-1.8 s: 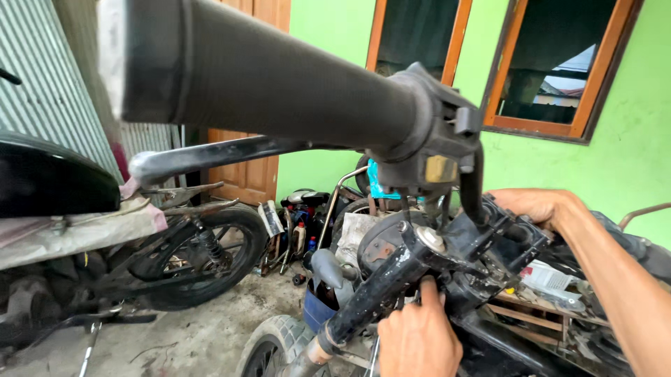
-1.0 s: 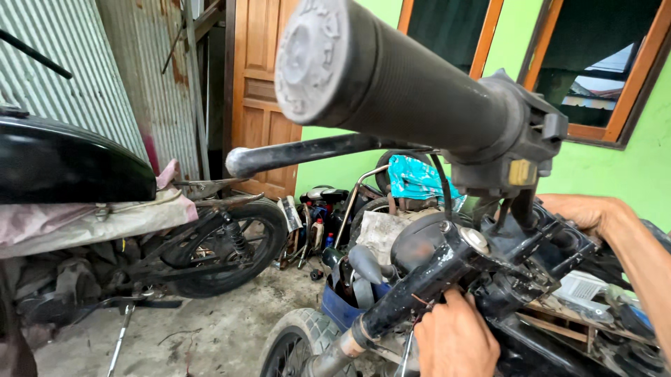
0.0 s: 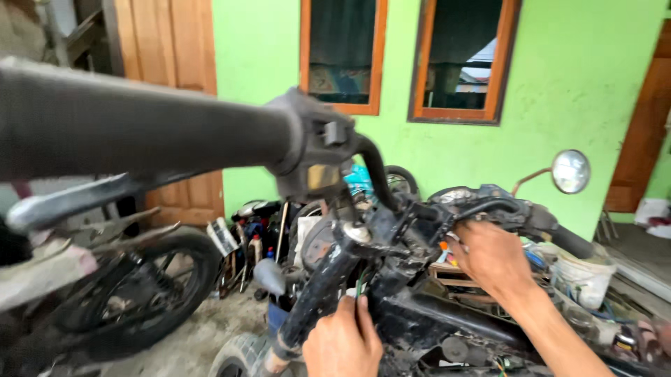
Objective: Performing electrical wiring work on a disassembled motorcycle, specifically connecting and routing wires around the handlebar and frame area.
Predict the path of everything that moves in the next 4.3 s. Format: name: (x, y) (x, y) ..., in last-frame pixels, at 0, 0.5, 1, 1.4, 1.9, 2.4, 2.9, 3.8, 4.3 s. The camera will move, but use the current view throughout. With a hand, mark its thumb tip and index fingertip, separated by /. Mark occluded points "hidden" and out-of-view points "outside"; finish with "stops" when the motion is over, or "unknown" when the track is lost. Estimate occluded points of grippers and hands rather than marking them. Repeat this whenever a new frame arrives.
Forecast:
bundle of thin coloured wires: (360, 287) (362, 280) (362, 278) (356, 278) (367, 277) (369, 276) (360, 274) (366, 285) (360, 305)
left hand: (365, 301)/(355, 313) (364, 291)/(357, 309) (366, 292)/(360, 303) (357, 291)/(360, 281) (365, 288)/(385, 286) (365, 284)/(385, 284) (362, 286)/(363, 285) (376, 304)/(360, 307) (346, 289)/(333, 274)
right hand: (448, 241)/(457, 242) (451, 229)/(464, 238) (445, 237)/(468, 244) (458, 249)/(449, 244) (458, 246)/(472, 252) (457, 241)/(471, 251) (450, 242)/(461, 245) (450, 240)/(458, 243) (456, 238)/(458, 226)

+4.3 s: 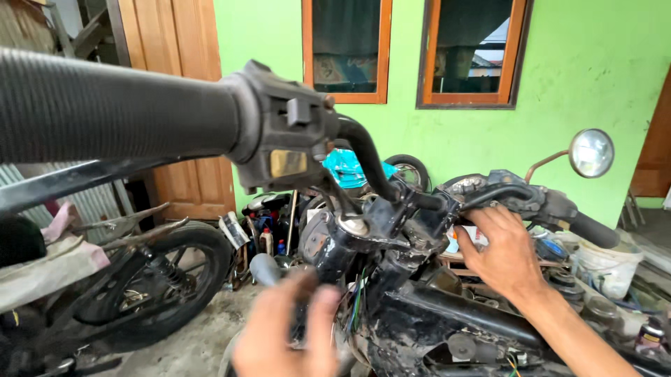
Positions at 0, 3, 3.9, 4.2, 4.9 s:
bundle of thin coloured wires: (356, 298) (356, 298) (355, 298) (360, 313) (344, 331)
right hand: (459, 231)/(462, 218) (435, 177)/(419, 173) (434, 185)/(424, 182) (434, 184)/(424, 180) (437, 186)/(427, 185)

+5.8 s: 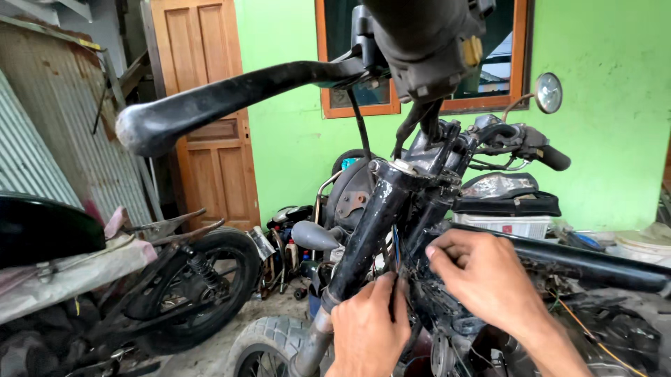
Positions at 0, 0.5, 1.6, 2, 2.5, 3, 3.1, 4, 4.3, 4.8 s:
bundle of thin coloured wires: (397, 251) (405, 249) (419, 242) (420, 239) (404, 237) (410, 238) stops
left hand: (402, 285)/(395, 285) (407, 281)/(410, 279) (412, 279)/(403, 292) (409, 278)/(403, 264) (397, 277)/(398, 263) (391, 268)/(388, 255) (395, 257)/(388, 261) (408, 258)/(404, 262) (405, 267)/(409, 260) (400, 278)/(398, 262)
right hand: (429, 253)/(427, 262) (421, 252)/(422, 269) (439, 254)/(431, 258) (444, 251)/(432, 239) (426, 266)/(405, 254) (412, 263)/(411, 250) (413, 264)/(412, 250) (418, 259)/(417, 254) (417, 259)/(417, 256) (413, 264)/(414, 261)

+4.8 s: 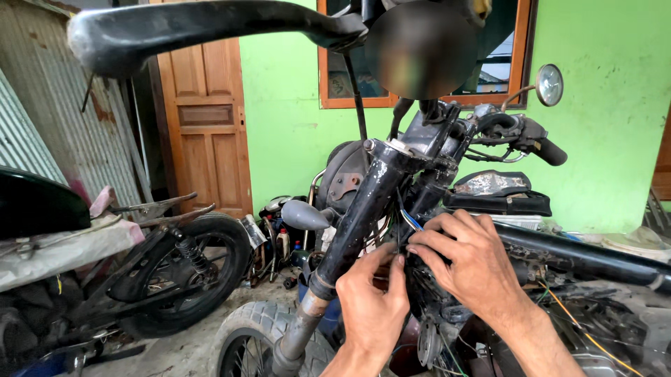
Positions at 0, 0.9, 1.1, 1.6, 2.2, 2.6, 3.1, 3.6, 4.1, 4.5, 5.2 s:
bundle of thin coloured wires: (411, 221) (410, 222) (416, 230) (405, 218) (400, 215) (400, 219) (402, 218) (402, 218) (411, 216) (408, 210) (400, 212)
left hand: (399, 260)/(397, 245) (396, 255)/(401, 258) (396, 255)/(400, 259) (387, 252)/(389, 256) (397, 256)/(397, 259) (401, 255)/(400, 258) (407, 255)/(407, 256) (405, 262)/(407, 257) (393, 103)/(398, 104) (403, 77)/(410, 66) (394, 104)/(405, 78)
right hand: (412, 247)/(413, 244) (422, 244)/(421, 230) (434, 250)/(430, 227) (409, 241)/(410, 233) (405, 236)/(400, 227) (405, 247)/(404, 243) (406, 244)/(402, 253) (409, 244)/(405, 255) (413, 246)/(417, 246) (406, 236)/(411, 240) (404, 239)/(410, 247)

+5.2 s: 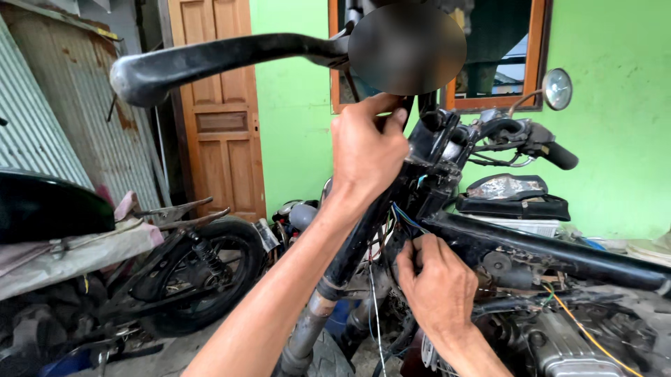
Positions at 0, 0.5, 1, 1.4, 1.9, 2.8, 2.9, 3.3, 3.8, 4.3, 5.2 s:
bundle of thin coloured wires: (407, 220) (406, 223) (409, 226) (411, 231) (406, 231) (421, 231) (417, 231) (415, 234) (412, 232) (397, 245) (400, 244)
left hand: (397, 117)/(408, 91) (412, 129)/(406, 93) (385, 206)/(389, 192) (400, 256)/(413, 243) (411, 245)/(416, 244) (411, 266)/(413, 242) (419, 260)/(419, 243) (422, 252)/(428, 253) (416, 254)/(423, 257) (423, 256)/(426, 253) (423, 244)/(428, 243)
right hand: (411, 246)/(417, 254) (401, 246)/(407, 259) (418, 255)/(423, 259) (425, 260)/(421, 257) (430, 258)/(427, 271) (445, 258)/(442, 254) (443, 256)/(437, 250) (434, 266)/(429, 258) (432, 247)/(428, 241) (418, 267)/(399, 253) (430, 263)/(425, 266)

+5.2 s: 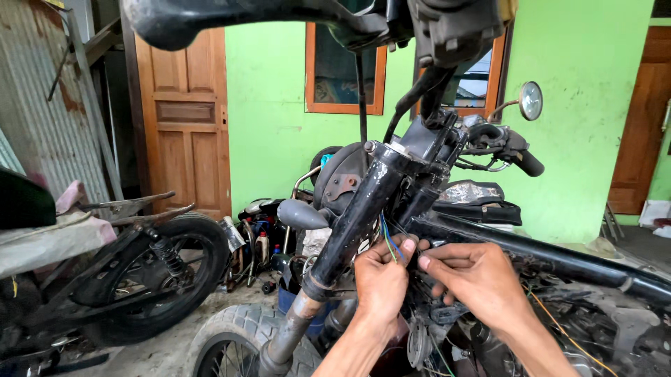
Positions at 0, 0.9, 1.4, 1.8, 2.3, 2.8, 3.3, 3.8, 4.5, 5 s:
bundle of thin coloured wires: (391, 241) (402, 240) (431, 240) (434, 254) (410, 256) hidden hidden hidden hidden (400, 243)
left hand: (414, 241)/(418, 241) (417, 272)/(410, 278) (416, 253)/(427, 245) (427, 251)/(427, 244) (392, 232)/(414, 233) (407, 227)/(413, 230) (412, 225)/(414, 234) (406, 227)/(408, 236) (419, 234)/(422, 236) (385, 313)/(369, 280)
right hand: (422, 260)/(416, 263) (432, 251)/(425, 265) (447, 255)/(447, 262) (456, 262)/(442, 255) (493, 266)/(491, 269) (509, 271)/(505, 268) (467, 313)/(463, 301) (471, 291)/(481, 297) (436, 245)/(435, 239) (439, 249)/(436, 251)

